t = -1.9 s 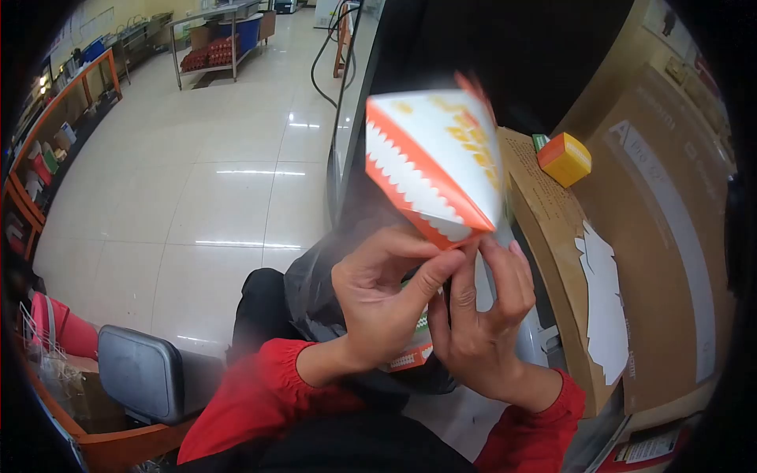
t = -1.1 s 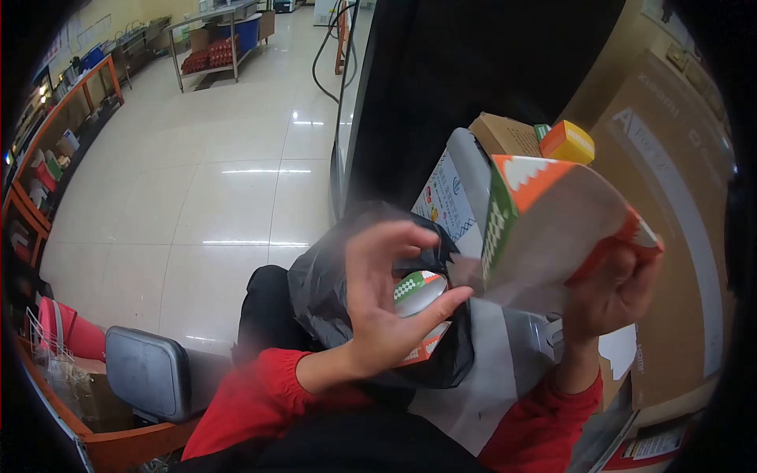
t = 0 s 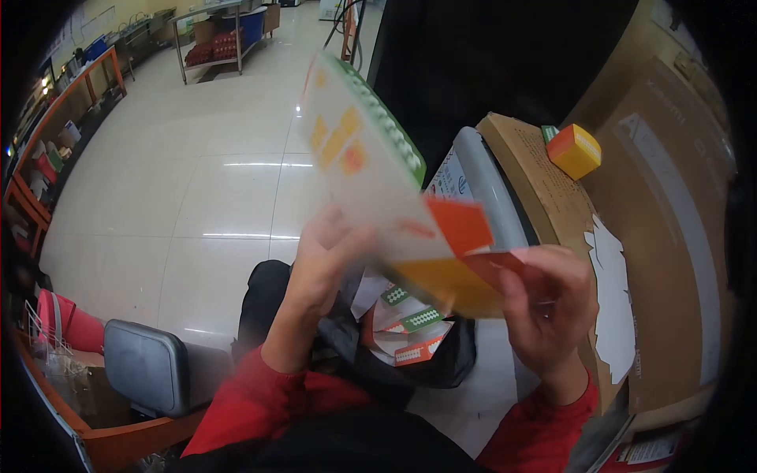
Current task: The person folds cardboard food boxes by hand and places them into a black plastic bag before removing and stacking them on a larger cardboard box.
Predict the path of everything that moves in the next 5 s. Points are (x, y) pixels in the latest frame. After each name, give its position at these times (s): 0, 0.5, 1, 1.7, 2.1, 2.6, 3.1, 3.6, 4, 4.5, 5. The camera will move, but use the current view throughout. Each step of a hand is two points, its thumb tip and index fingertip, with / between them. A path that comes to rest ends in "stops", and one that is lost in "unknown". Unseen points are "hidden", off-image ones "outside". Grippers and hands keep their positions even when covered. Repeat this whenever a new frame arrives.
printed cardboard food box: (402, 207) (399, 213) (366, 209) (424, 247) (373, 198) (358, 168) (351, 297) (332, 266) (306, 228) (445, 269) (446, 260)
left hand: (366, 229)/(365, 194) (384, 265)/(396, 239) (366, 286)/(373, 249) (374, 254)/(378, 234) (371, 267)/(366, 248) (372, 273)/(364, 250) (410, 293)/(401, 262) (419, 288)/(422, 266) (384, 263)/(379, 248) (317, 225)/(416, 263) (380, 251)/(377, 249)
right hand: (494, 275)/(519, 254) (494, 288)/(500, 276) (470, 303)/(477, 289) (506, 247)/(551, 191) (425, 328)/(434, 298) (443, 304)/(437, 276) (456, 302)/(468, 289) (447, 294)/(445, 268) (407, 325)/(405, 280) (441, 304)/(444, 259) (430, 317)/(429, 294)

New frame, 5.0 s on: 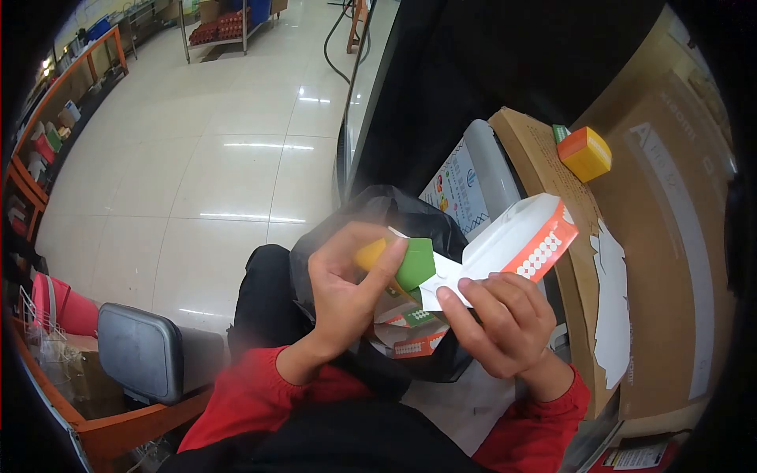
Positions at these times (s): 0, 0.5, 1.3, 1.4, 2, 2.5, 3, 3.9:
printed cardboard food box: (467, 260) (455, 260) (470, 292) (458, 276) (419, 278) (433, 281) (430, 289) (469, 262)
left hand: (397, 246)/(394, 244) (419, 281)/(417, 273) (396, 301)/(411, 274) (390, 281)/(402, 258) (393, 256)/(390, 241) (439, 288)/(440, 257) (443, 289)/(440, 254) (434, 318)/(450, 311)
right hand: (447, 318)/(448, 295) (446, 318)/(444, 303) (533, 226)/(535, 193) (546, 206)/(562, 178) (466, 288)/(472, 275) (460, 281)/(469, 271) (453, 286)/(460, 268) (464, 316)/(472, 272)

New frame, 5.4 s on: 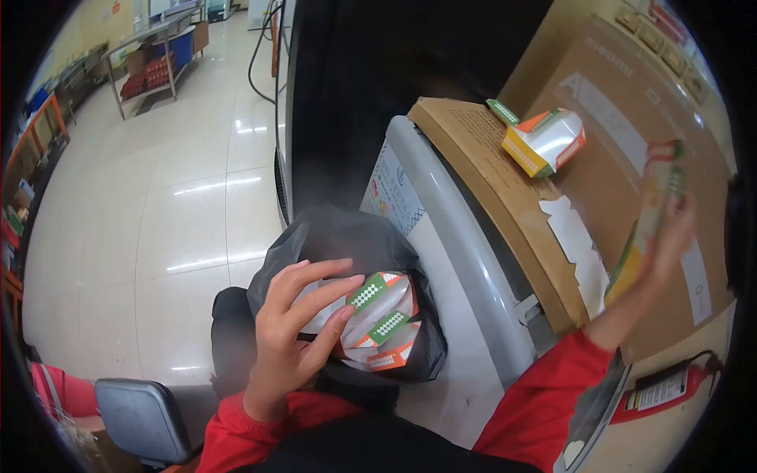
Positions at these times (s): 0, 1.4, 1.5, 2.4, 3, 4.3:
printed cardboard food box: (648, 219) (395, 311) (375, 318) (382, 312) (356, 351) (321, 279)
left hand: (344, 309)/(350, 282) (331, 306)/(321, 309) (332, 310)/(324, 310) (357, 340)/(348, 330) (356, 373)/(348, 343) (307, 312)/(295, 295)
right hand: (674, 193)/(678, 193) (390, 356)/(388, 377) (378, 343)/(383, 348) (379, 345)/(378, 343) (363, 347)/(362, 340) (376, 321)/(372, 289)

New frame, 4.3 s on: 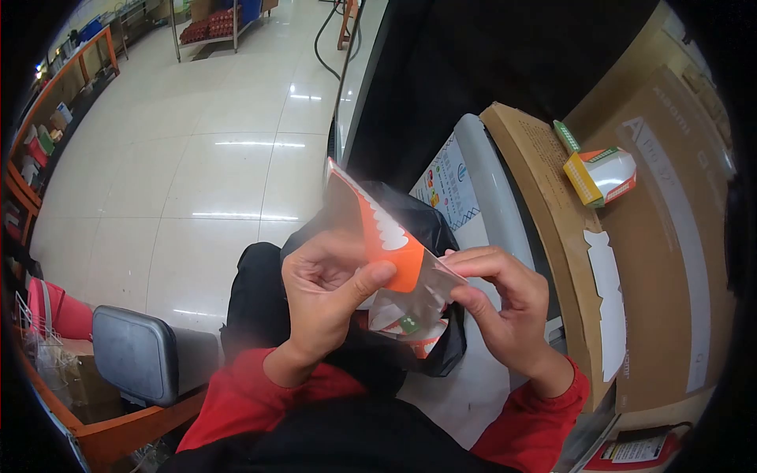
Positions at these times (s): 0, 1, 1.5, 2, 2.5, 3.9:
printed cardboard food box: (396, 248) (400, 246) (459, 237) (553, 235) (415, 210) (385, 195)
left hand: (386, 276)/(377, 257) (439, 295)/(435, 272) (432, 317)/(425, 293) (473, 322)/(445, 258) (394, 247)/(386, 230) (369, 265)/(379, 246)
right hand: (445, 301)/(451, 268) (455, 280)/(463, 261) (452, 304)/(481, 229) (614, 237)/(607, 192) (429, 325)/(457, 233) (490, 274)/(507, 270)

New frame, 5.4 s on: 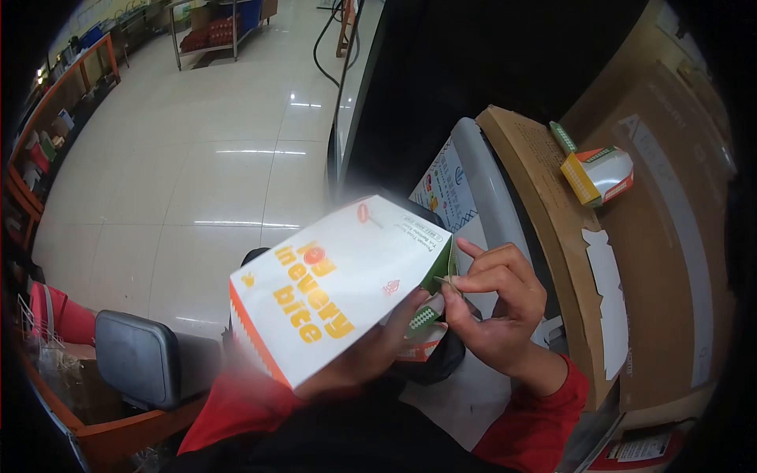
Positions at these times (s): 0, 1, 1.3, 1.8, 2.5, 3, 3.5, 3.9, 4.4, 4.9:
printed cardboard food box: (337, 284) (353, 253) (446, 241) (466, 244) (432, 238) (442, 270) (398, 271) (429, 294) (408, 276) (413, 260)
left hand: (421, 296)/(421, 270) (423, 278)/(419, 245) (411, 267)/(427, 271) (399, 261)/(392, 242) (420, 283)/(419, 278) (381, 288)/(385, 263) (384, 267)/(381, 252) (436, 301)/(437, 284) (391, 254)/(391, 227) (420, 282)/(412, 265)
right hand: (448, 293)/(454, 282) (431, 296)/(440, 246) (423, 310)/(403, 287) (451, 273)/(458, 258) (433, 296)/(439, 279) (525, 212)/(539, 183) (445, 302)/(432, 290) (440, 282)/(448, 269) stops

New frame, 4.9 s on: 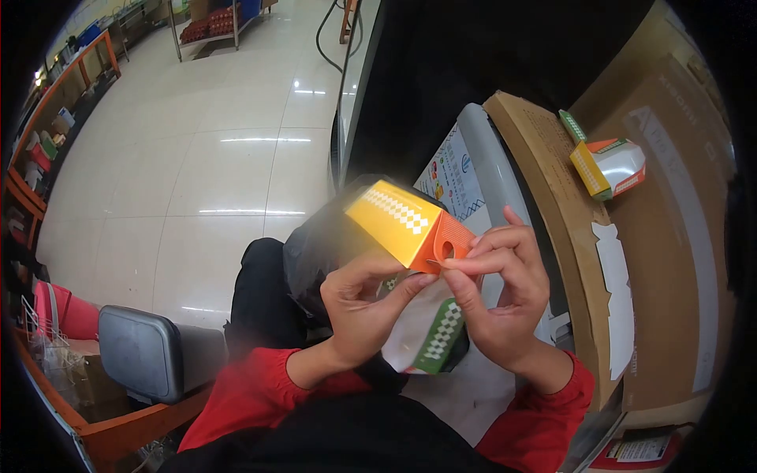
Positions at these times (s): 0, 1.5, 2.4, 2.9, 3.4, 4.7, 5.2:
printed cardboard food box: (608, 168) (608, 168) (608, 168) (634, 220) (635, 228) stops
printed cardboard food box: (414, 260) (550, 265) (646, 173) (654, 242) (646, 270) stops
flat cardboard food box blank: (615, 296) (615, 296) (615, 296) (615, 296) (622, 315) (411, 281) (396, 300)
left hand: (422, 280)/(413, 262) (434, 296)/(435, 282) (426, 298)/(438, 299) (400, 287)/(411, 289) (359, 253)/(372, 254) (326, 243)/(327, 245) (365, 268)/(355, 275)
right hand: (446, 278)/(456, 266) (489, 298)/(488, 278) (615, 185)/(624, 176) (624, 242)/(633, 239) (605, 254)/(611, 250) (419, 276)/(419, 261) (406, 313)/(393, 316)

